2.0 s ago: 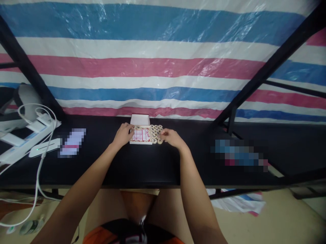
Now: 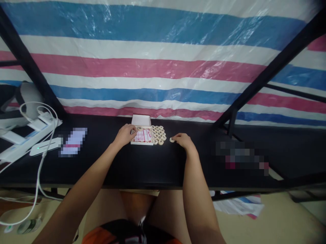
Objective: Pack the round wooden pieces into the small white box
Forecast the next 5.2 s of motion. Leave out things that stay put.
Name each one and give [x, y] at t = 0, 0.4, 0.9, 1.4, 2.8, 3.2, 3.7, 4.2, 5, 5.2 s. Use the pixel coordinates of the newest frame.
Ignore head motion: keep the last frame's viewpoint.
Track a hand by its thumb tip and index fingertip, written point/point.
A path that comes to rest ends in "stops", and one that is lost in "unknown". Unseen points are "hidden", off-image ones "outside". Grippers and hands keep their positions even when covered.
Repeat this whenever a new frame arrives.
round wooden piece, dark character: [172, 140] [167, 143] stops
round wooden piece, dark character: hidden hidden hidden hidden hidden hidden [161, 139] [174, 144] [170, 141] [171, 142]
right hand: [173, 138]/[174, 139] [167, 141]/[169, 142] [165, 139]/[169, 142] [143, 135]/[144, 130] [143, 133]/[140, 131] [149, 129]/[145, 124] [163, 135]/[160, 133] [175, 140]/[173, 140] [175, 142]/[169, 139] [175, 143]/[170, 140]

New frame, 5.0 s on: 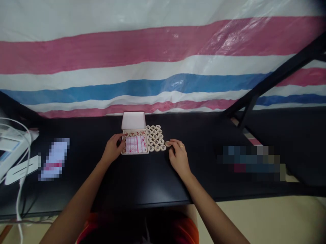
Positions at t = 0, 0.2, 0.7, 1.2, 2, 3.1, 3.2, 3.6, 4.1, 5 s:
small white box: [135, 142] [136, 145] [135, 144] [135, 143] [134, 144] [134, 148] stops
left hand: [124, 140]/[125, 135] [125, 142]/[128, 137] [123, 143]/[126, 137] [124, 143]/[127, 139] [125, 143]/[126, 138] [117, 149]/[116, 145] [118, 152]/[119, 148] [120, 155]/[121, 153] [118, 150]/[121, 144] [127, 143]/[126, 140]
right hand: [173, 149]/[167, 145] [173, 150]/[168, 146] [152, 158]/[146, 156] [146, 159]/[141, 152] [147, 159]/[141, 153] [148, 159]/[144, 150] [147, 159]/[143, 151] [144, 162]/[140, 151] [145, 162]/[141, 155] [144, 161]/[140, 152]

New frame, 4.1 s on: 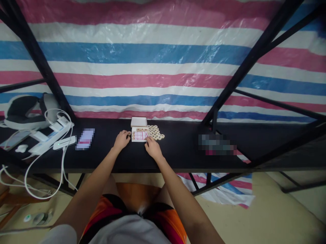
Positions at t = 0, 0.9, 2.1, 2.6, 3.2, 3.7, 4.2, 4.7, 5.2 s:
left hand: [129, 136]/[131, 133] [135, 132]/[134, 132] [128, 135]/[127, 136] [129, 134]/[130, 131] [130, 135]/[131, 132] [130, 136]/[131, 135] [130, 136]/[131, 132] [130, 136]/[131, 130] [127, 136]/[128, 134]

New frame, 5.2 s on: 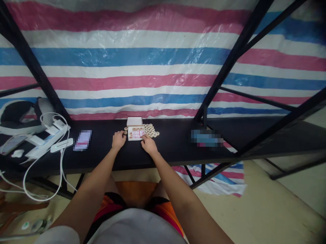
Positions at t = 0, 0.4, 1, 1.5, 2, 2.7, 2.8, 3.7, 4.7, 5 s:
folded red-lined paper sheet: [138, 134] [138, 134] [137, 133] [133, 125] stops
left hand: [124, 135]/[125, 133] [132, 134]/[134, 132] [134, 132]/[134, 131] [131, 122]/[131, 120] [132, 120]/[131, 116] [131, 122]/[131, 123] [132, 121]/[131, 121] [132, 137]/[130, 138] [123, 133]/[124, 134] [123, 136]/[125, 136]

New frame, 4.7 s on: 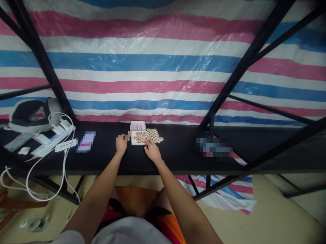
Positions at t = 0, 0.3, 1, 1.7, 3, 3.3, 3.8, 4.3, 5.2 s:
left hand: [127, 136]/[127, 137] [127, 139]/[129, 139] [135, 142]/[137, 140] [141, 146]/[141, 143] [141, 148]/[142, 143] [138, 144]/[140, 143] [130, 141]/[132, 141] [129, 141]/[130, 140] [130, 141]/[132, 142]

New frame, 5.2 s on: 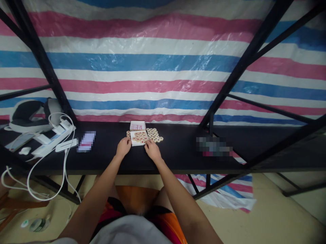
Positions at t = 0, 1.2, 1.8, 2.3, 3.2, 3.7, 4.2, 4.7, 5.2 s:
left hand: [129, 141]/[131, 142] [130, 142]/[133, 143] [130, 142]/[132, 142] [131, 143]/[133, 143] [134, 139]/[135, 137] [133, 139]/[133, 138] [127, 146]/[126, 144] stops

